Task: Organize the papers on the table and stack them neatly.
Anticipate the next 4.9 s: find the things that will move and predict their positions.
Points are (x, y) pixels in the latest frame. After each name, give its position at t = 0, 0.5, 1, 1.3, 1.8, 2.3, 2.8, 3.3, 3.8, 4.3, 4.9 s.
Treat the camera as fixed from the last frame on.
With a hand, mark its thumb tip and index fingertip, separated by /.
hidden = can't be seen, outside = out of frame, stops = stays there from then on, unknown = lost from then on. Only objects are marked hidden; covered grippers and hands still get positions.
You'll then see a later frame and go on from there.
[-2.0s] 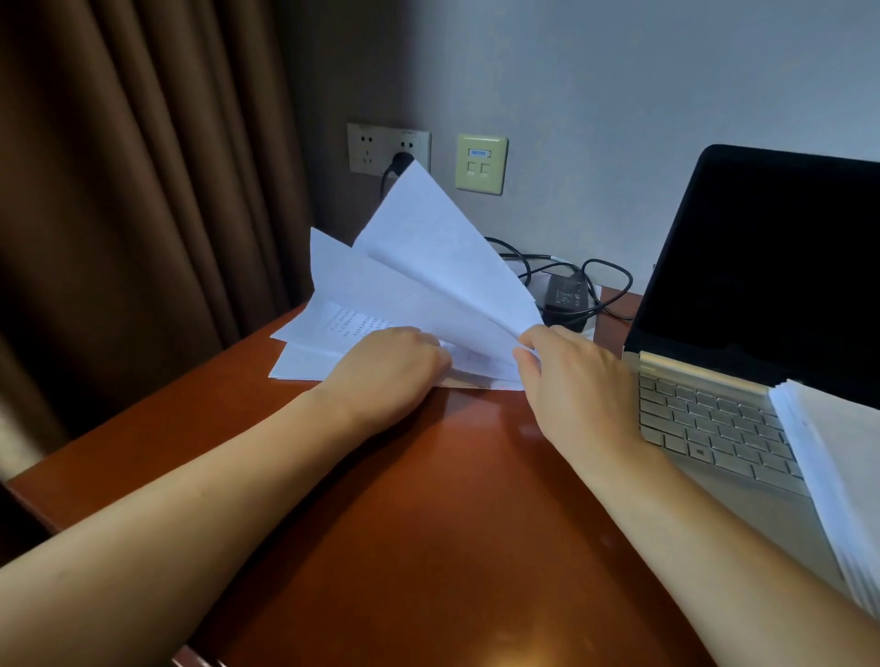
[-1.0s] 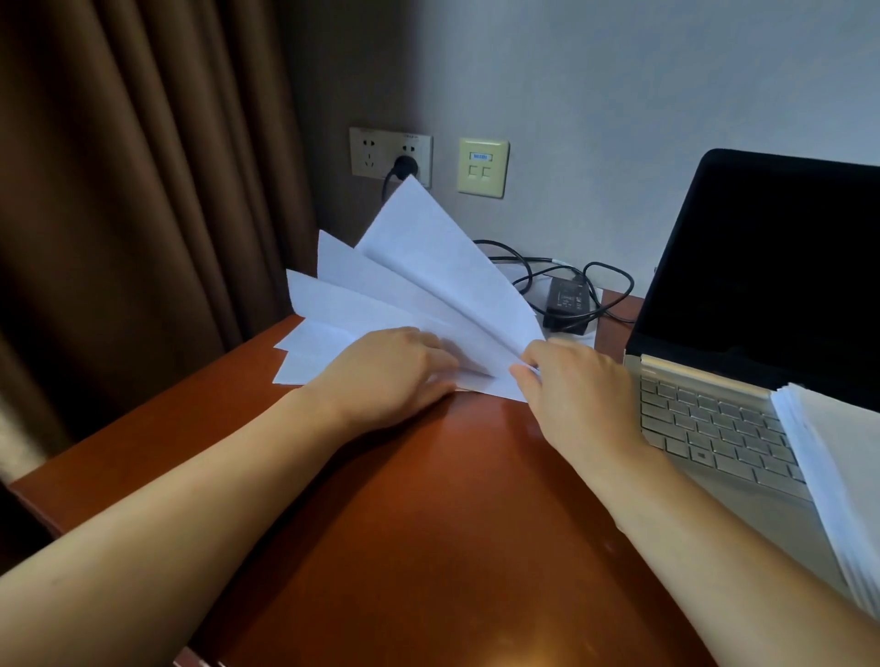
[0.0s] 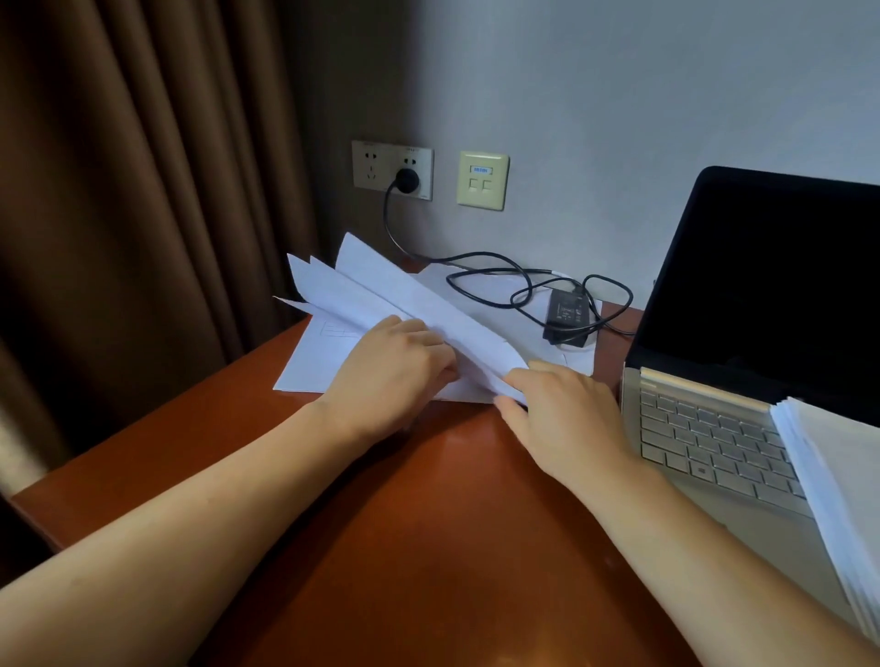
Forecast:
batch of white paper sheets: (406, 314) (517, 202) (531, 321) (548, 360) (597, 149) (582, 204) (585, 253) outside outside outside outside
left hand: (456, 368)/(443, 377) (474, 252)/(464, 260) (430, 298)/(443, 306) (461, 355)/(469, 350) (469, 253)/(441, 213) (464, 247)/(442, 205) (475, 260)/(468, 227) (613, 336)/(646, 365) outside/(855, 577) outside outside/(809, 530)
right hand: (497, 384)/(521, 399) (562, 309)/(589, 338) (598, 349)/(583, 312) (596, 339)/(591, 328) (611, 278)/(632, 234) (592, 289)/(622, 246) (599, 292)/(594, 267) outside outside outside outside

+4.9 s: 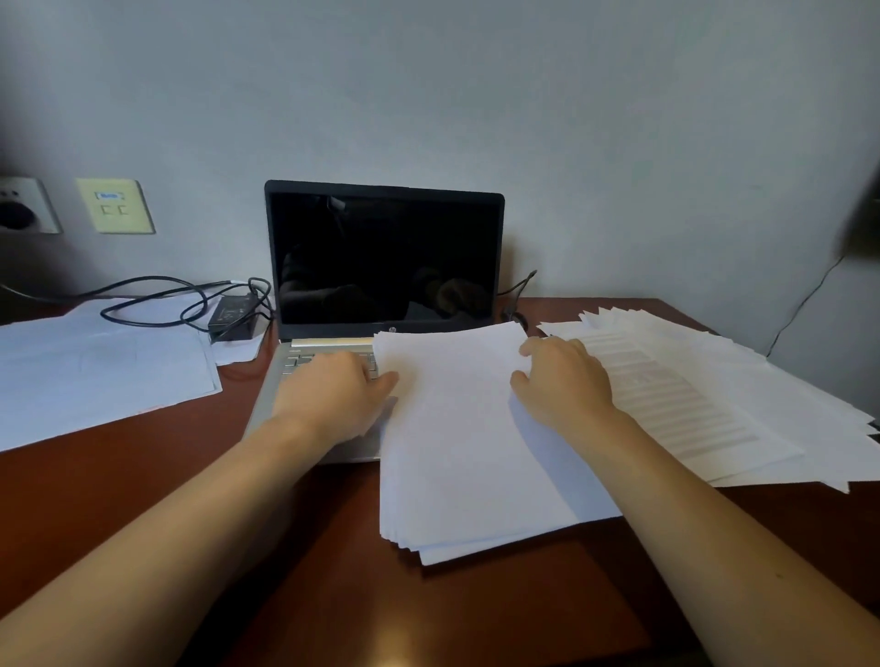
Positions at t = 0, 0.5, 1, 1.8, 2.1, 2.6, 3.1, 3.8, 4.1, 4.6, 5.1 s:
batch of white paper sheets: (474, 440) (254, 362) stops
batch of white printed sheets: (96, 378) (96, 378) (131, 369) (91, 327) (40, 348) (151, 276) (89, 342) (116, 346) (130, 314) (124, 315) (95, 372)
batch of stamped documents with tables: hidden hidden hidden hidden hidden outside outside outside outside outside (5, 464)
left hand: (393, 370)/(359, 406) (137, 420)/(113, 410) (99, 403)/(107, 415) (66, 396)/(78, 414) (70, 383)/(78, 388) (76, 395)/(72, 368) (93, 395)/(88, 386) (79, 398)/(61, 386) (119, 404)/(114, 376) (34, 504)/(64, 441) (74, 452)/(80, 464)
right hand: (527, 366)/(530, 356) (272, 354)/(260, 331) (131, 397)/(135, 399) (162, 370)/(133, 347) (111, 401)/(108, 392) (210, 371)/(184, 368) (162, 380)/(127, 378) (182, 371)/(168, 379) (196, 359)/(180, 370) (195, 362)/(180, 365) (196, 398)/(165, 392)

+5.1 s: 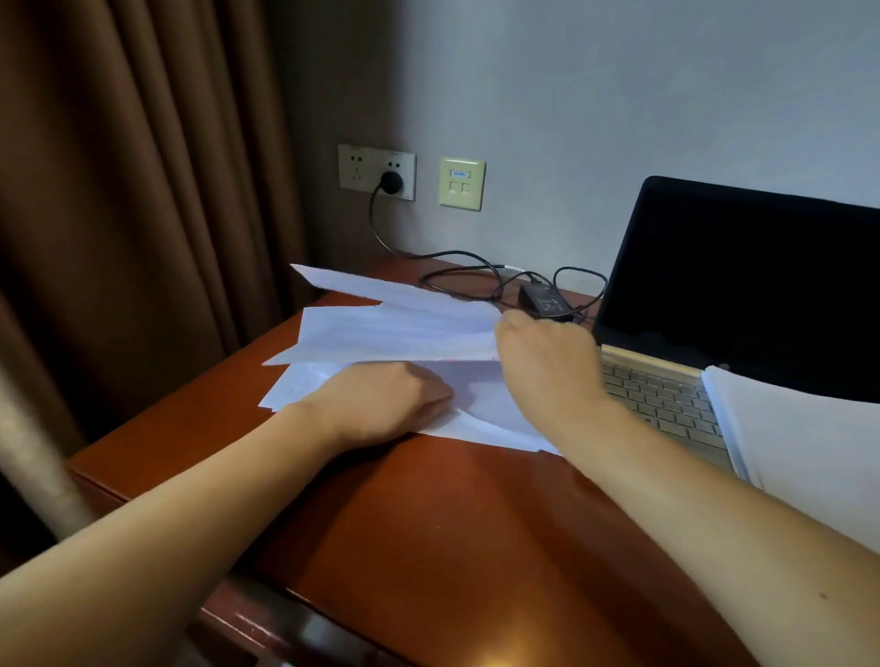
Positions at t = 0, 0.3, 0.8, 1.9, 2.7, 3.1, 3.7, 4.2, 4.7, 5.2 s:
batch of white printed sheets: (413, 319) (452, 246) (452, 338) (474, 297) (472, 290) (452, 299) (532, 252) (560, 301) (561, 211) (525, 239)
batch of stamped documents with tables: (440, 399) (439, 372) stops
left hand: (456, 399)/(440, 405) (440, 398)/(443, 402) (456, 369)/(465, 367) (477, 413)/(469, 395) (473, 420)/(479, 398) (469, 384)/(475, 383) (484, 243)/(440, 212) (498, 322)/(484, 287) (495, 269)/(465, 218) (479, 233)/(435, 211)
right hand: (553, 385)/(529, 370) (565, 249)/(545, 257) (495, 379)/(532, 411) (533, 360)/(561, 393) (536, 358)/(568, 386) (519, 367)/(552, 394) (577, 300)/(568, 296) (597, 337)/(610, 314) (604, 306)/(614, 270) (588, 291)/(599, 252)

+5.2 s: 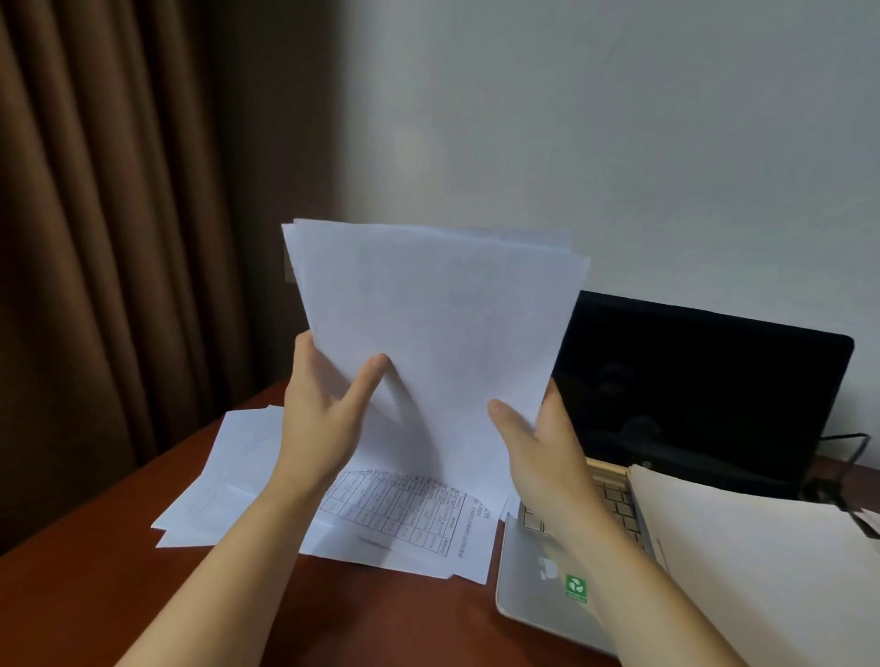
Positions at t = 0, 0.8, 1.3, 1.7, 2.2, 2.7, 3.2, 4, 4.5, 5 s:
batch of white printed sheets: (437, 351) (601, 473) outside outside (663, 537) stops
batch of stamped documents with tables: (351, 502) (351, 502) (351, 502) (351, 502) (351, 502) (351, 502) (372, 463) (381, 461) (389, 425) (384, 446)
left hand: (383, 352)/(346, 327) (512, 429)/(531, 427) (694, 573)/(675, 617) (694, 603)/(667, 628) (458, 505)/(440, 459) (389, 520)/(404, 465) (366, 529)/(396, 492) (372, 473)/(355, 460) (380, 471)/(391, 457) (368, 437)/(370, 424)
right hand: (495, 404)/(502, 367) (686, 470)/(677, 445) outside outside (656, 564)/(646, 563) (395, 534)/(401, 481) (400, 525)/(393, 481) (422, 461)/(449, 491) (461, 429)/(478, 445) (425, 461)/(443, 468)

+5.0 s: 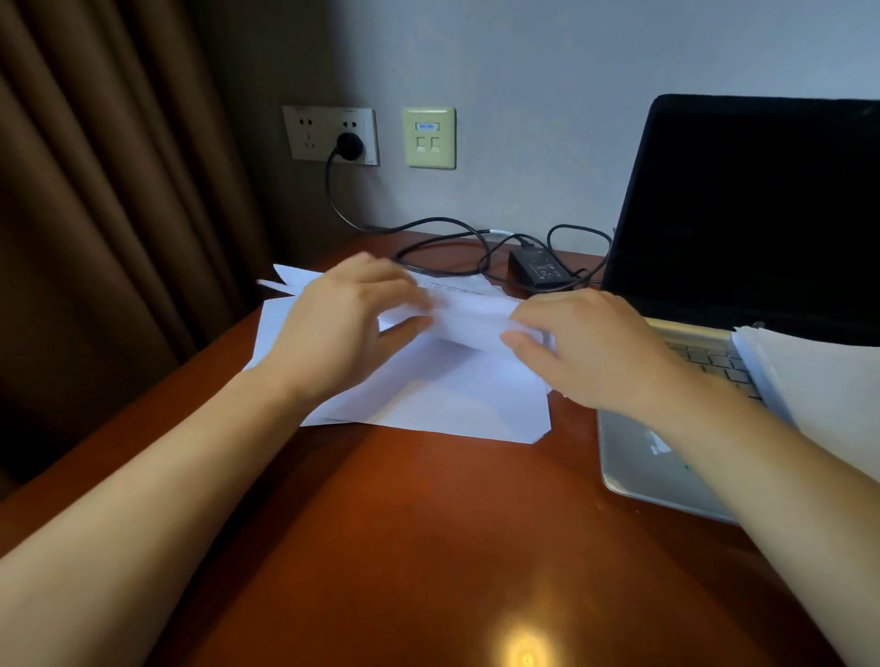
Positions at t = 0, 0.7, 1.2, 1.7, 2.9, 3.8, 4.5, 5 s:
batch of stamped documents with tables: (447, 323) (440, 313) (451, 317) (440, 281) (527, 276) (544, 349) (553, 348) (525, 367)
left hand: (427, 313)/(426, 299) (459, 383)/(465, 386) (452, 333)/(446, 316) (440, 397)/(444, 383) (501, 225)/(521, 232) (488, 356)/(474, 322) (362, 373)/(365, 349) (524, 237)/(519, 293)
right hand: (501, 335)/(521, 343) (526, 316)/(562, 344) (511, 323)/(551, 346) (551, 301)/(586, 327) (604, 323)/(590, 332) (643, 368)/(629, 342) (660, 362)/(645, 337) (622, 354)/(609, 370)

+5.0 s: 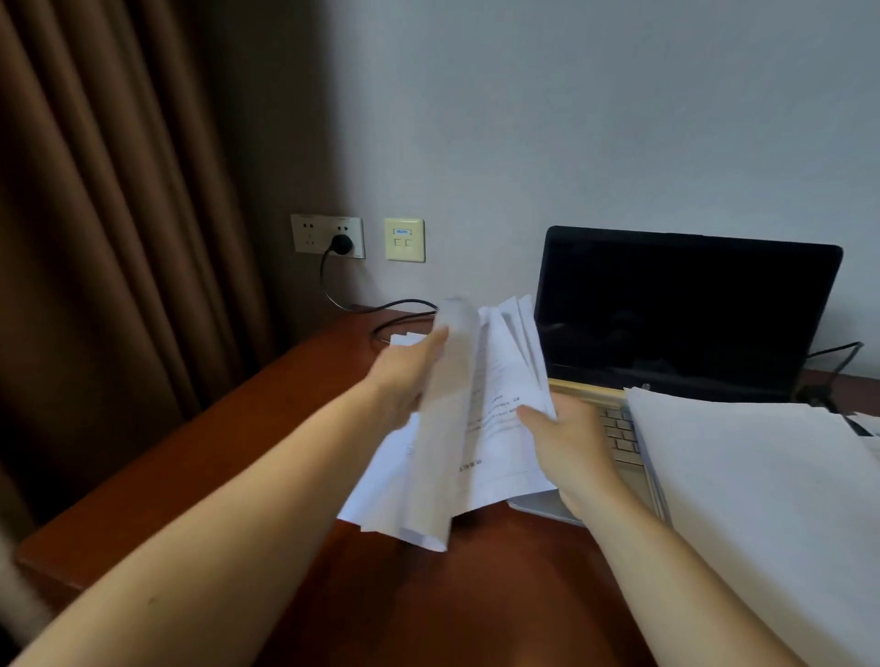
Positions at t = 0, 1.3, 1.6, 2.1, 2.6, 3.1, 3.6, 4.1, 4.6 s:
batch of stamped documents with tables: (465, 419) (419, 276) (435, 280) (438, 294) (436, 301) (430, 291) (431, 294) (634, 432) (810, 552)
left hand: (452, 323)/(453, 362) (382, 318)/(387, 300) (393, 317)/(379, 284) (381, 285)/(367, 259) (375, 316)/(376, 287) (377, 305)/(373, 285) (382, 305)/(387, 298) (537, 386)/(535, 394) (688, 476)/(649, 488)
right hand: (525, 407)/(515, 418) (492, 321)/(486, 299) (493, 314)/(494, 286) (496, 298)/(495, 275) (487, 318)/(492, 286) (486, 311)/(486, 282) (475, 315)/(467, 286) (721, 412)/(710, 411) outside

